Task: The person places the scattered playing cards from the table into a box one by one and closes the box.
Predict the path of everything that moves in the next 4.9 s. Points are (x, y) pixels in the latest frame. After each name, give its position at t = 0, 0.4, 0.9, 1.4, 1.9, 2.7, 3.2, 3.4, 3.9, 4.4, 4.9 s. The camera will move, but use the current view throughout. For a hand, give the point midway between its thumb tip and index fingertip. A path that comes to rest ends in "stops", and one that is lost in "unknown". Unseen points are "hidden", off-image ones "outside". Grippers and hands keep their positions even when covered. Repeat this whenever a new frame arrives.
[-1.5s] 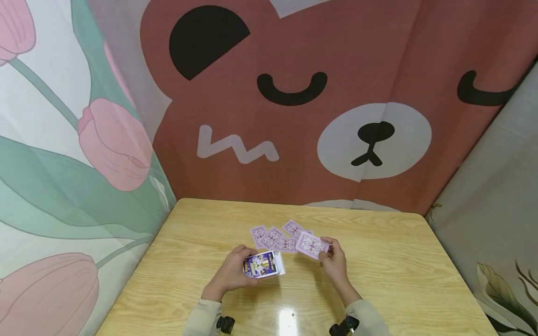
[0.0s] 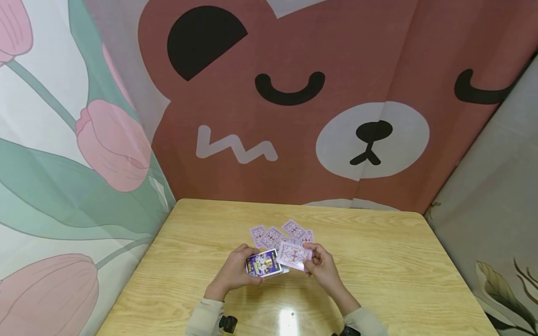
pink-backed playing card: (295, 256) (292, 260) (288, 261) (285, 262) (285, 263) (282, 264) (281, 264) (282, 264) (286, 265) hidden hidden
right hand: (307, 256) (305, 256) (301, 255) (295, 256) (298, 256) (294, 260) (294, 265) stops

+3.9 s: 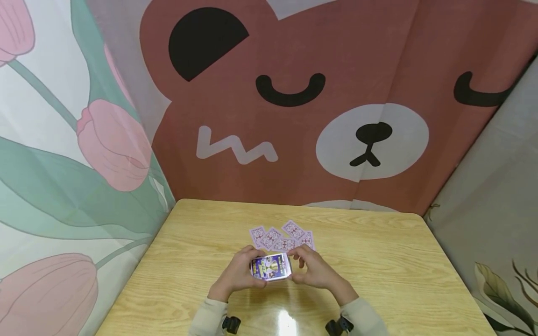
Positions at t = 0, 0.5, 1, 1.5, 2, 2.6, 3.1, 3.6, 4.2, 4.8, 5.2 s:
pink-backed playing card: (293, 230) (293, 230) (293, 230) (293, 230) (293, 230) (293, 230) (293, 231) (295, 234) (297, 234) (297, 233) (302, 238)
right hand: (292, 268) (289, 268) (291, 265) (297, 257) (304, 243) (303, 234) (303, 233) (303, 241) (308, 236) (308, 235) (315, 238)

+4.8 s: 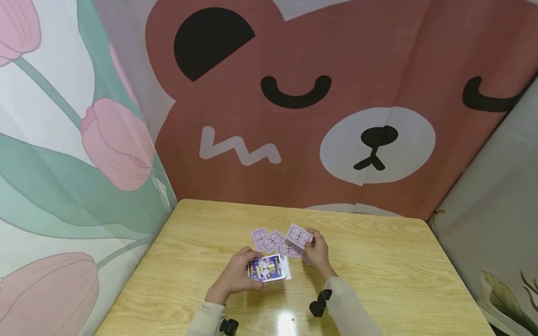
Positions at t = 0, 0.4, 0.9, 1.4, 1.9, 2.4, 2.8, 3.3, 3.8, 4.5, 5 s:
pink-backed playing card: (299, 236) (305, 241) (304, 245) (303, 248) (302, 253) (300, 256) (297, 262) (295, 265) (292, 267) stops
right hand: (310, 238) (317, 241) (318, 244) (318, 248) (316, 253) (314, 254) (311, 260) (307, 259) (300, 259) (306, 261) (301, 263)

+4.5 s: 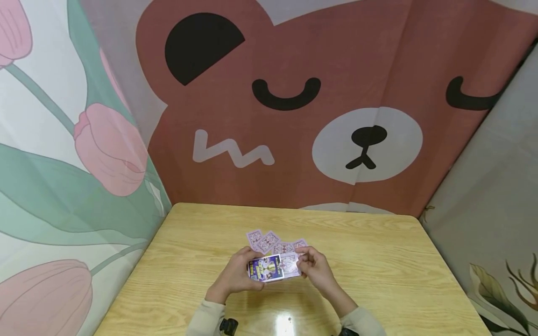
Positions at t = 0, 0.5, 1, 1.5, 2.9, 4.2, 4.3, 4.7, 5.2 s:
right hand: (300, 260) (295, 262) (297, 265) (295, 265) (289, 275) (306, 257) stops

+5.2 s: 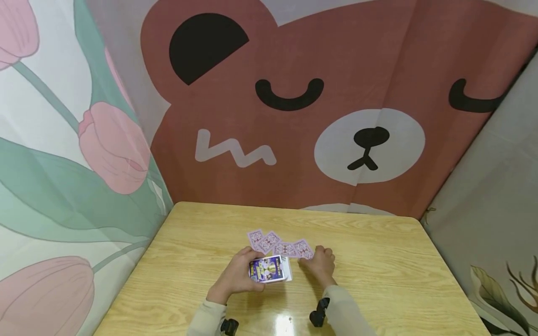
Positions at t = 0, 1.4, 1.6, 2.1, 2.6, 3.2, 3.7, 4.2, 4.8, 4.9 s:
pink-backed playing card: (303, 249) (309, 248) (311, 250) (313, 248) (310, 248) (311, 252) (307, 256) (303, 259) (299, 266) (299, 267)
right hand: (311, 256) (319, 254) (322, 252) (325, 246) (323, 246) (324, 249) (320, 253) (317, 256) (311, 261) (310, 261)

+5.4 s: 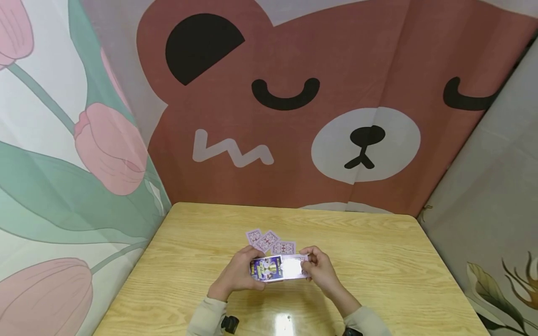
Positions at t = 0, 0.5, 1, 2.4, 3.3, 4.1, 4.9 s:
right hand: (304, 260) (304, 259) (302, 262) (292, 270) (290, 273) (296, 254) (295, 244)

